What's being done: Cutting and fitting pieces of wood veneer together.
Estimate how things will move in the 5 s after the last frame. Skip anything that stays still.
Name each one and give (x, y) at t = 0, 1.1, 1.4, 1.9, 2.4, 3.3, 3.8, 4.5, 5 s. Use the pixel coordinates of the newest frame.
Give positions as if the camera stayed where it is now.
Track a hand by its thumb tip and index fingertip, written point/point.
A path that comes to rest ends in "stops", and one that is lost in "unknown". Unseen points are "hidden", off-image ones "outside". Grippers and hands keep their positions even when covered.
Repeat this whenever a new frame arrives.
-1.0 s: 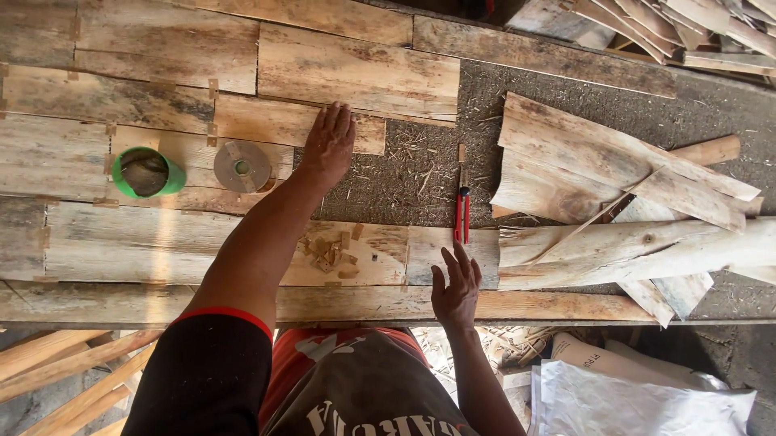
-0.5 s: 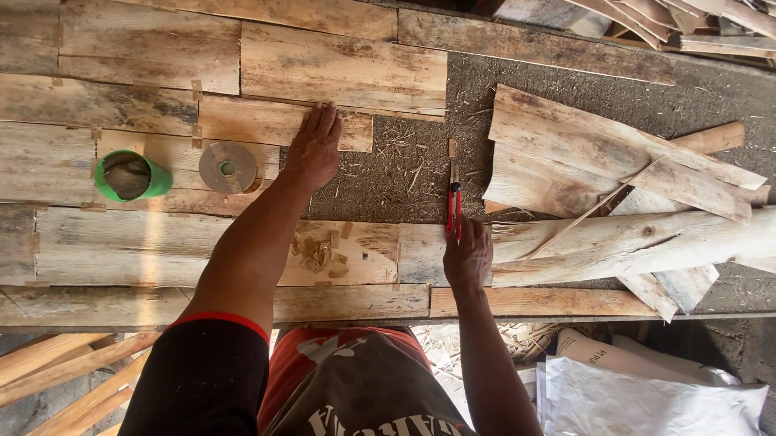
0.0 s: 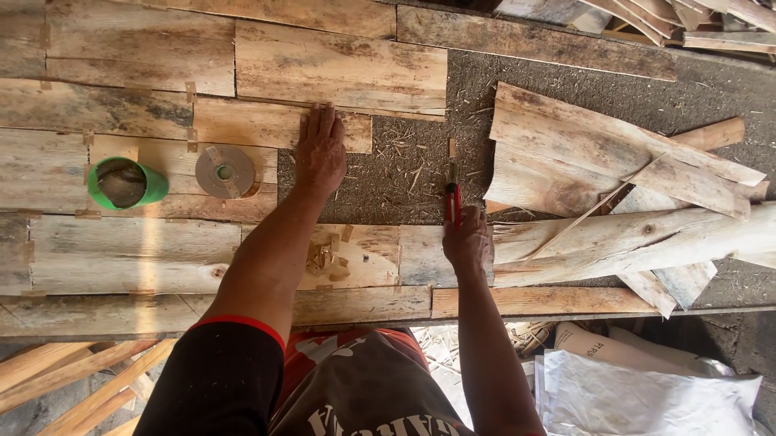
red utility knife: (452, 203) (412, 118) (400, 119) (406, 121) (412, 122) (425, 124) (431, 124) (437, 125) (449, 125)
right hand: (448, 222)/(463, 215) (434, 115)/(419, 111) (434, 113)/(407, 110) (438, 115)/(416, 114) (441, 115)/(420, 114) (453, 120)/(434, 117) (460, 122)/(439, 116) (470, 125)/(443, 116) (483, 140)/(454, 116)

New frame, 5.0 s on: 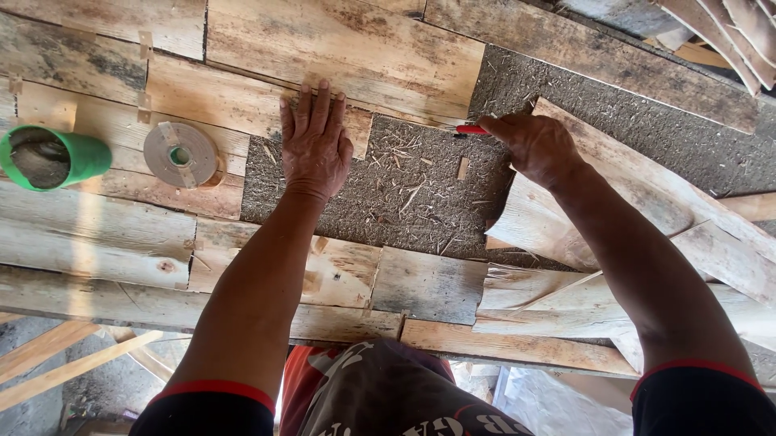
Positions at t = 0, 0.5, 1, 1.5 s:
red utility knife: (472, 130) (481, 130) (500, 135) (463, 127)
right hand: (506, 155)/(480, 120) (522, 135)/(488, 124) (544, 145)/(513, 127) (501, 120)/(474, 118)

